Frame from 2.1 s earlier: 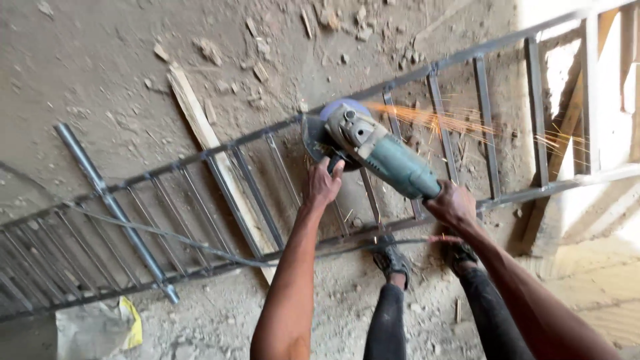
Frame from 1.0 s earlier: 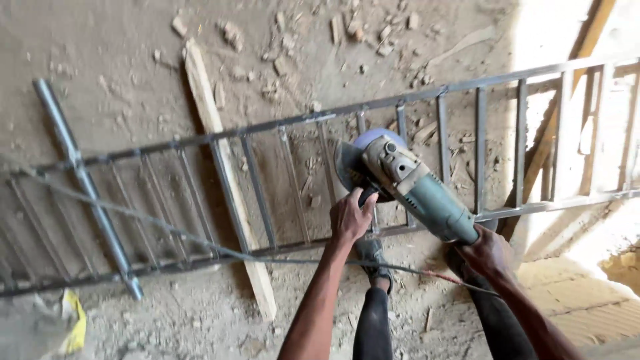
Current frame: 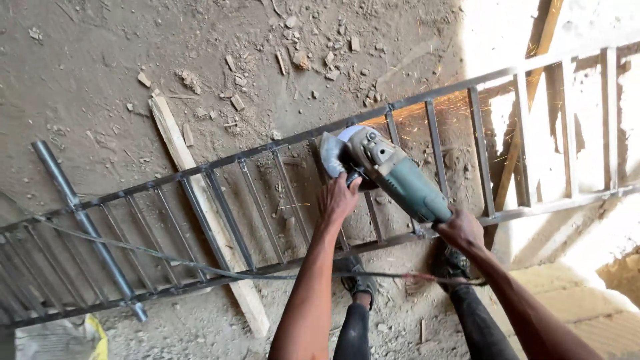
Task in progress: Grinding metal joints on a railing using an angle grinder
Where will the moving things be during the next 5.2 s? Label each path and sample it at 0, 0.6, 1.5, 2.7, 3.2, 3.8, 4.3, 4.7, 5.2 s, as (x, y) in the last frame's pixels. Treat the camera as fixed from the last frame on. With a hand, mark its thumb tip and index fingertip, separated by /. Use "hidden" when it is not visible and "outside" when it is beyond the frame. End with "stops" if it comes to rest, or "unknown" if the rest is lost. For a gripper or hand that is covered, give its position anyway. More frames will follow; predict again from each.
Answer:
teal corded angle grinder: (394, 173) (391, 181) (389, 179) (379, 179) (386, 178) (385, 179) (386, 176) (375, 191) (398, 160)
left hand: (359, 183)/(349, 188) (355, 189)/(344, 191) (357, 190)/(348, 192) (350, 194)/(338, 190) (356, 191)/(346, 187) (358, 194)/(347, 192) (356, 192)/(345, 192) (345, 209)/(334, 221) (368, 165)/(356, 176)
right hand: (438, 232)/(440, 224) (442, 234)/(448, 227) (436, 231)/(441, 217) (430, 229)/(434, 215) (438, 226)/(443, 218) (441, 225)/(447, 214) (437, 227)/(443, 213) (433, 245)/(438, 233) (442, 217)/(447, 199)

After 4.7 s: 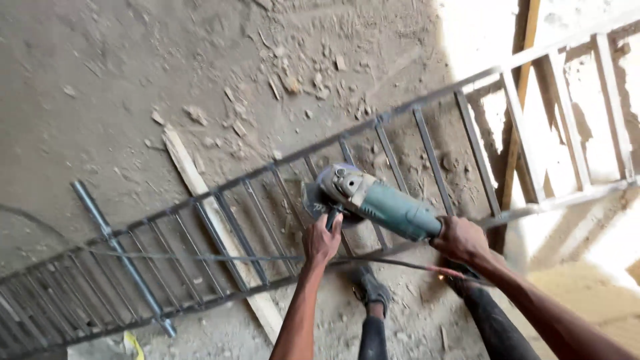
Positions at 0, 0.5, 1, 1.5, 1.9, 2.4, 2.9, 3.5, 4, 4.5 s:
teal corded angle grinder: (368, 196) (389, 163) (392, 159) (392, 155) (394, 154) (390, 158) (395, 160) (381, 172) (399, 175) (405, 167)
left hand: (338, 216)/(330, 229) (357, 171)/(348, 183) (363, 168)/(351, 168) (360, 167)/(350, 167) (364, 167)/(350, 163) (361, 166)/(347, 165) (369, 175)/(358, 179) (358, 188)/(349, 197) (370, 185)/(356, 192) (380, 168)/(362, 171)
right hand: (432, 245)/(437, 232) (440, 216)/(444, 197) (445, 210)/(450, 192) (435, 216)/(445, 199) (436, 217)/(445, 206) (439, 212)/(447, 198) (450, 208)/(459, 194) (440, 220)/(446, 210) (448, 233)/(452, 225) (444, 229)/(444, 225)

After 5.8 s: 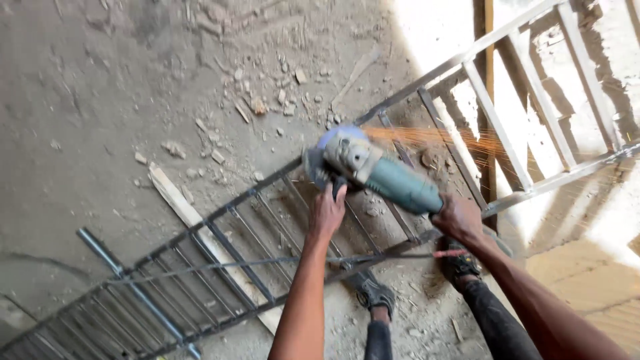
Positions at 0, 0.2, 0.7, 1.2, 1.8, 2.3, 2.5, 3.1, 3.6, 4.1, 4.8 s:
teal corded angle grinder: (375, 171) (365, 174) (382, 153) (361, 169) (367, 183) (373, 293) (385, 286) (428, 212) (426, 159) (429, 153) (428, 148)
left hand: (346, 182)/(337, 188) (336, 189)/(327, 192) (351, 172)/(343, 175) (335, 191)/(326, 191) (336, 209)/(330, 216) (357, 335)/(348, 334) (357, 327)/(344, 322) (393, 235)/(386, 236) (393, 188)/(390, 193) (399, 180)/(391, 183) (397, 168)/(385, 167)
right hand: (433, 215)/(439, 203) (423, 224)/(429, 214) (442, 208)/(447, 196) (423, 217)/(428, 195) (430, 226)/(432, 208) (456, 331)/(448, 304) (464, 345)/(462, 323) (504, 266)/(504, 250) (490, 209)/(499, 199) (493, 206)/(505, 197) (494, 205)/(500, 194)

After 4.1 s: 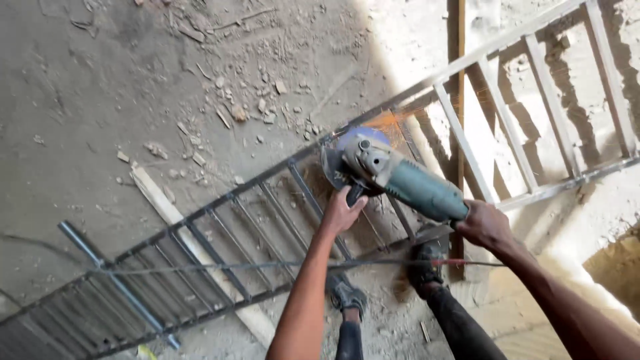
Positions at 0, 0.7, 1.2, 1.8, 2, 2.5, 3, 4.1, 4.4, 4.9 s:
teal corded angle grinder: (394, 173) (393, 168) (392, 170) (398, 154) (396, 162) (397, 159) (390, 211) (433, 159) (437, 153) (423, 156)
left hand: (363, 198)/(356, 200) (360, 187)/(351, 184) (359, 186)/(349, 184) (364, 172)/(353, 172) (361, 180)/(352, 182) (362, 171)/(351, 168) (355, 230)/(340, 239) (395, 164)/(382, 161) (399, 158)/(385, 154) (385, 163)/(374, 165)
right hand: (450, 227)/(462, 218) (451, 226)/(459, 215) (453, 229)/(461, 223) (455, 225)/(458, 219) (458, 224)/(459, 219) (450, 225)/(452, 220) (453, 276)/(459, 265) (474, 229)/(481, 218) (479, 227)/(486, 218) (471, 227)/(479, 217)

